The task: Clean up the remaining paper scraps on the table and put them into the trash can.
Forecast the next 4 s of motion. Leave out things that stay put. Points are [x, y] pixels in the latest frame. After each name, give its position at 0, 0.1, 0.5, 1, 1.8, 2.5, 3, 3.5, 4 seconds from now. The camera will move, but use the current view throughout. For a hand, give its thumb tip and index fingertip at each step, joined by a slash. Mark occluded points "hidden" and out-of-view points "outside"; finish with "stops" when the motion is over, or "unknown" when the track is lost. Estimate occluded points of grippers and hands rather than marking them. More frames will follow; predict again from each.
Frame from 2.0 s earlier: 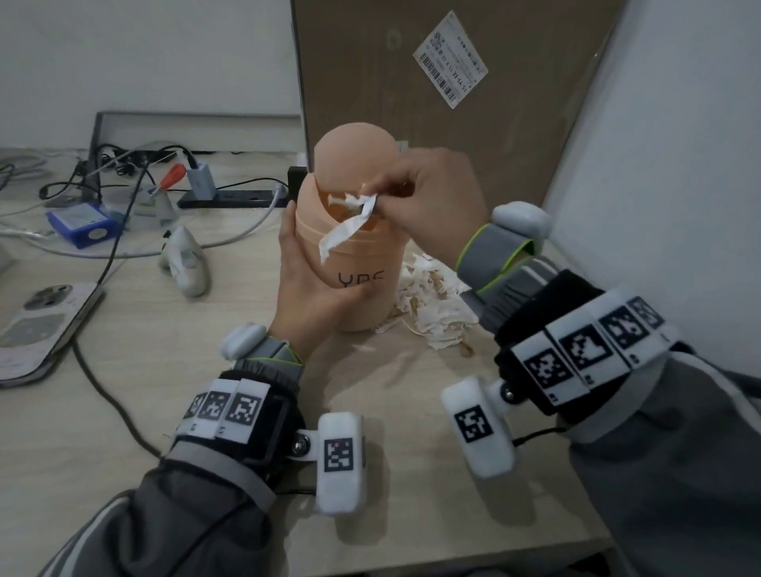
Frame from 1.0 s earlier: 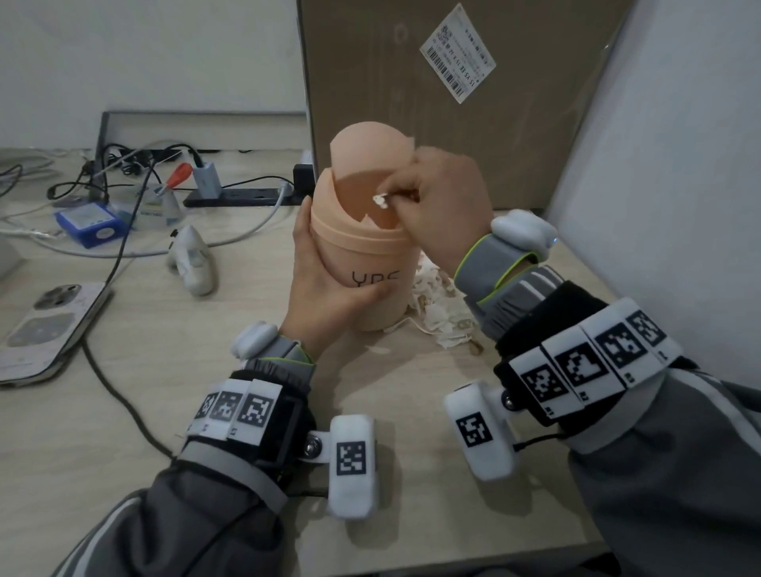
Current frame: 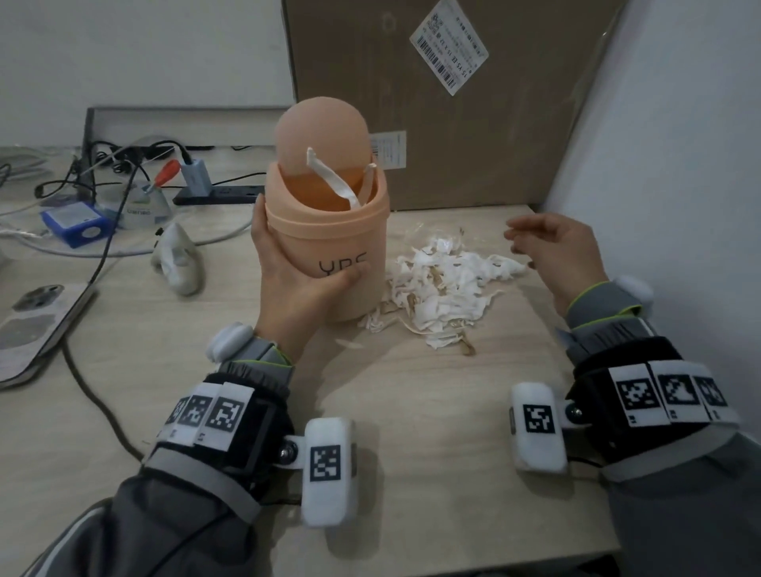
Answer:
clump of shredded white paper: [485, 269] [485, 269] [485, 269] [503, 268] [503, 273] [522, 243] [506, 268] [510, 269] [500, 255]
right hand: [520, 236]/[509, 219] [515, 242]/[509, 229] [476, 265]/[483, 229] [513, 261]/[522, 260] [502, 266]/[506, 264] [538, 243]/[527, 229] [509, 264]/[511, 269] [513, 266]/[514, 260] [509, 253]/[520, 254]

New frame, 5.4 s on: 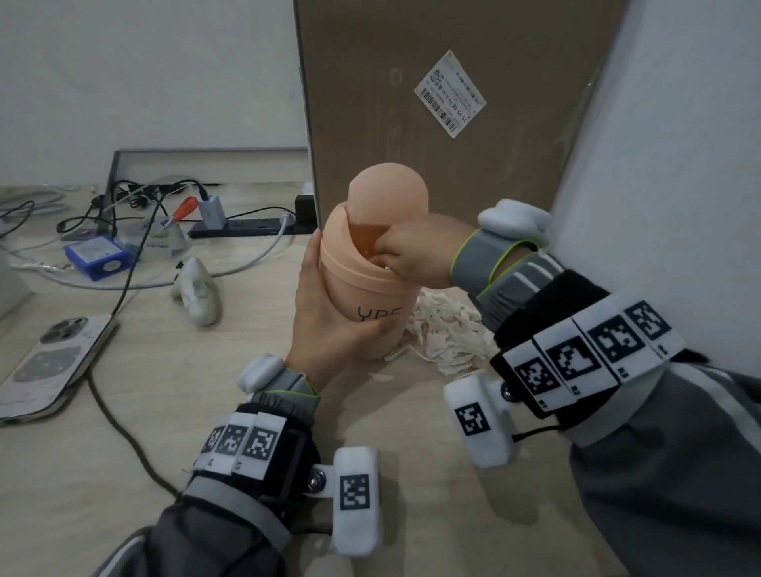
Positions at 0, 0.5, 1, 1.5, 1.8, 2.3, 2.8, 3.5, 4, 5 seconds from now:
left hand: [392, 316]/[318, 228] [392, 312]/[311, 230] [391, 306]/[307, 229] [379, 296]/[282, 230] [364, 286]/[262, 231] [346, 280]/[237, 235] [348, 281]/[244, 236] [363, 287]/[260, 234] [367, 290]/[265, 233] [367, 289]/[266, 235]
right hand: [371, 250]/[393, 274] [383, 224]/[379, 251] [409, 200]/[367, 253] [494, 251]/[465, 308] [459, 302]/[454, 367] [432, 291]/[407, 322] [406, 308]/[400, 307] [437, 334]/[433, 308] [465, 287]/[460, 289] [447, 307]/[451, 306]

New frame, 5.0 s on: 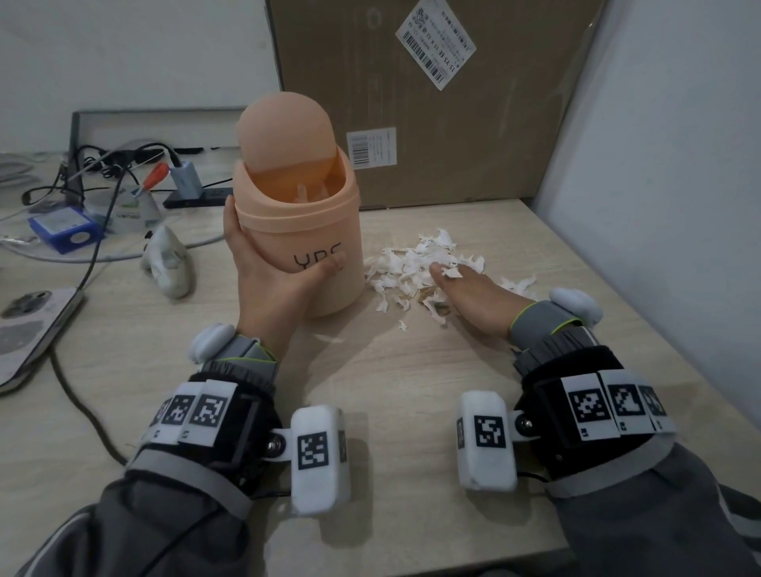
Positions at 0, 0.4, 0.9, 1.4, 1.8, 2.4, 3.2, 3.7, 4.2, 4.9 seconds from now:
white paper scraps with flat strip: hidden [455, 284] [461, 286] [469, 270] [462, 265] [456, 259] [334, 215] [321, 222] [321, 221] [345, 185]
left hand: [340, 252]/[231, 197] [342, 255]/[234, 197] [343, 256]/[235, 196] [347, 258]/[238, 195] [346, 259]/[240, 195] [350, 262]/[246, 191] [363, 272]/[275, 192] stops
right hand: [430, 273]/[436, 273] [444, 303]/[446, 268] [455, 278]/[456, 281] [482, 271]/[448, 265] [467, 251]/[449, 264] [458, 233]/[461, 227] [329, 187]/[371, 235] [338, 180]/[355, 208] [354, 178]/[364, 204] [348, 178]/[337, 176]

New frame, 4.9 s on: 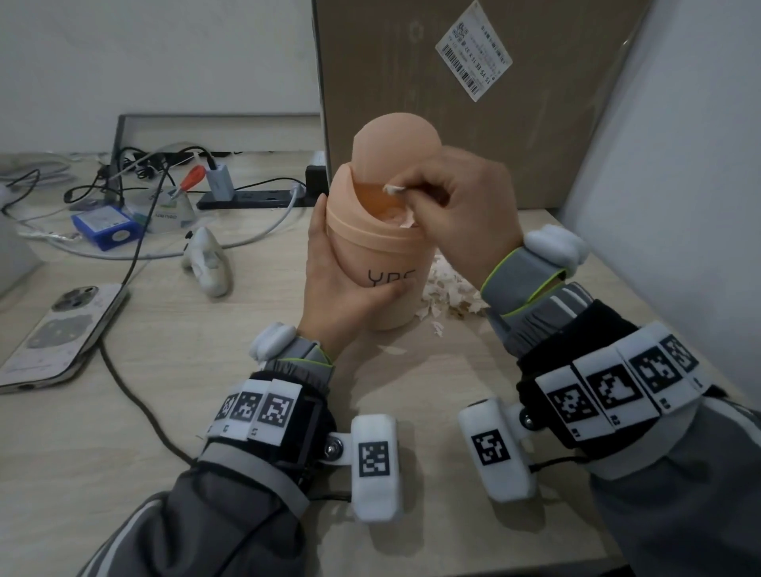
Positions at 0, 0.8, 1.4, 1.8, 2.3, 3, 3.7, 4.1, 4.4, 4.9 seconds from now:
white paper scraps with flat strip: [395, 193] [420, 200] stops
small wad of white paper scraps: hidden [542, 306] [539, 305] [520, 302] [522, 278] [538, 266] [539, 229] [460, 147] [415, 175] hidden
left hand: [410, 279]/[322, 197] [398, 266]/[298, 197] [390, 263]/[291, 201] [391, 265]/[293, 201] [392, 266]/[295, 201] [398, 268]/[301, 199] [400, 273]/[304, 199] [403, 276]/[311, 197] [406, 275]/[315, 199] [406, 276]/[318, 201]
right hand: [401, 186]/[390, 184] [561, 188]/[519, 222] [543, 279]/[548, 297] [518, 277]/[539, 267] [528, 281]/[524, 279] [540, 259]/[538, 258] [537, 225]/[536, 214] [468, 130]/[480, 117] [390, 178]/[396, 168] [416, 150]/[389, 201]

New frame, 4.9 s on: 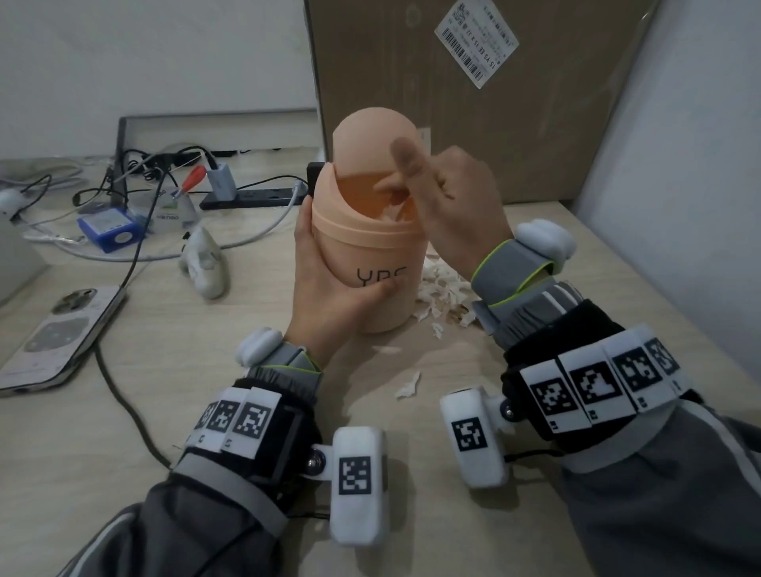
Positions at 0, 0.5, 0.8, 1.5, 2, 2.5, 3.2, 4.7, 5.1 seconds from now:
bunch of white and brown scraps: hidden hidden hidden [482, 308] [482, 308] [482, 308] [489, 285] [484, 284] [513, 260]
left hand: [400, 276]/[309, 198] [375, 254]/[267, 197] [364, 252]/[258, 201] [367, 256]/[264, 200] [370, 258]/[265, 199] [373, 259]/[269, 199] [378, 261]/[274, 199] stops
right hand: [403, 140]/[379, 197] [461, 226]/[438, 281] [399, 322]/[386, 363] [507, 253]/[515, 292] [546, 258]/[540, 271] [514, 252]/[517, 262] [482, 283]/[481, 275] [476, 290]/[482, 286] [505, 256]/[508, 258]

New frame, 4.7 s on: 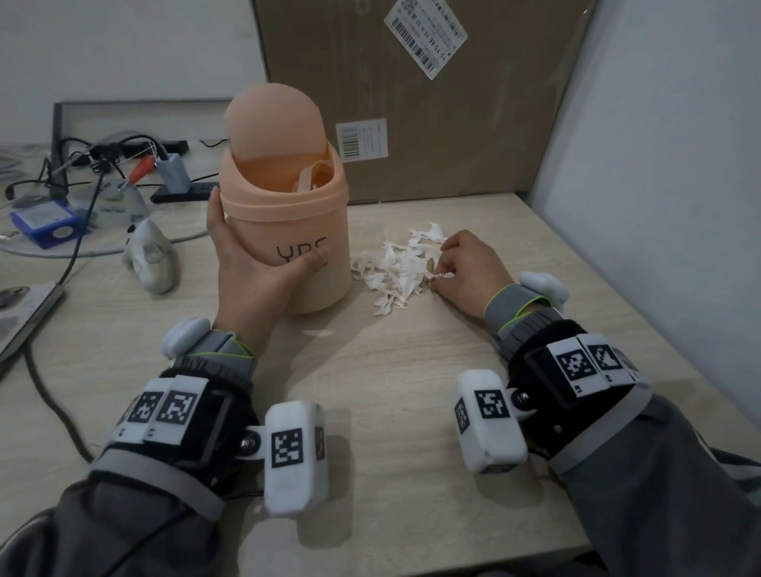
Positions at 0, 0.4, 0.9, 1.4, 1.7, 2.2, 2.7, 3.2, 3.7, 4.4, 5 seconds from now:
bunch of white and brown scraps: [438, 272] [463, 247] [475, 246] [470, 231] [394, 144] [355, 166] [312, 190] [326, 194] hidden hidden hidden
bunch of small white paper scraps: hidden [399, 283] [399, 283] [399, 283] [399, 283] [399, 283] [399, 283] [399, 283] [399, 283] [405, 278] [416, 272]
left hand: [325, 251]/[221, 187] [326, 251]/[224, 185] [327, 251]/[226, 187] [337, 256]/[235, 184] [339, 260]/[241, 184] [344, 259]/[253, 187] [344, 264]/[253, 186] [345, 265]/[253, 186] [326, 250]/[221, 189] [315, 246]/[212, 195] [320, 247]/[217, 192]
right hand: [431, 278]/[437, 274] [457, 244]/[459, 245] [479, 254]/[471, 238] [467, 223]/[462, 215] [399, 141]/[394, 126] [295, 169]/[319, 217] [335, 142]/[314, 185] [392, 125]/[342, 182] [510, 200]/[469, 229] [387, 293]/[411, 249] [427, 267]/[418, 258]

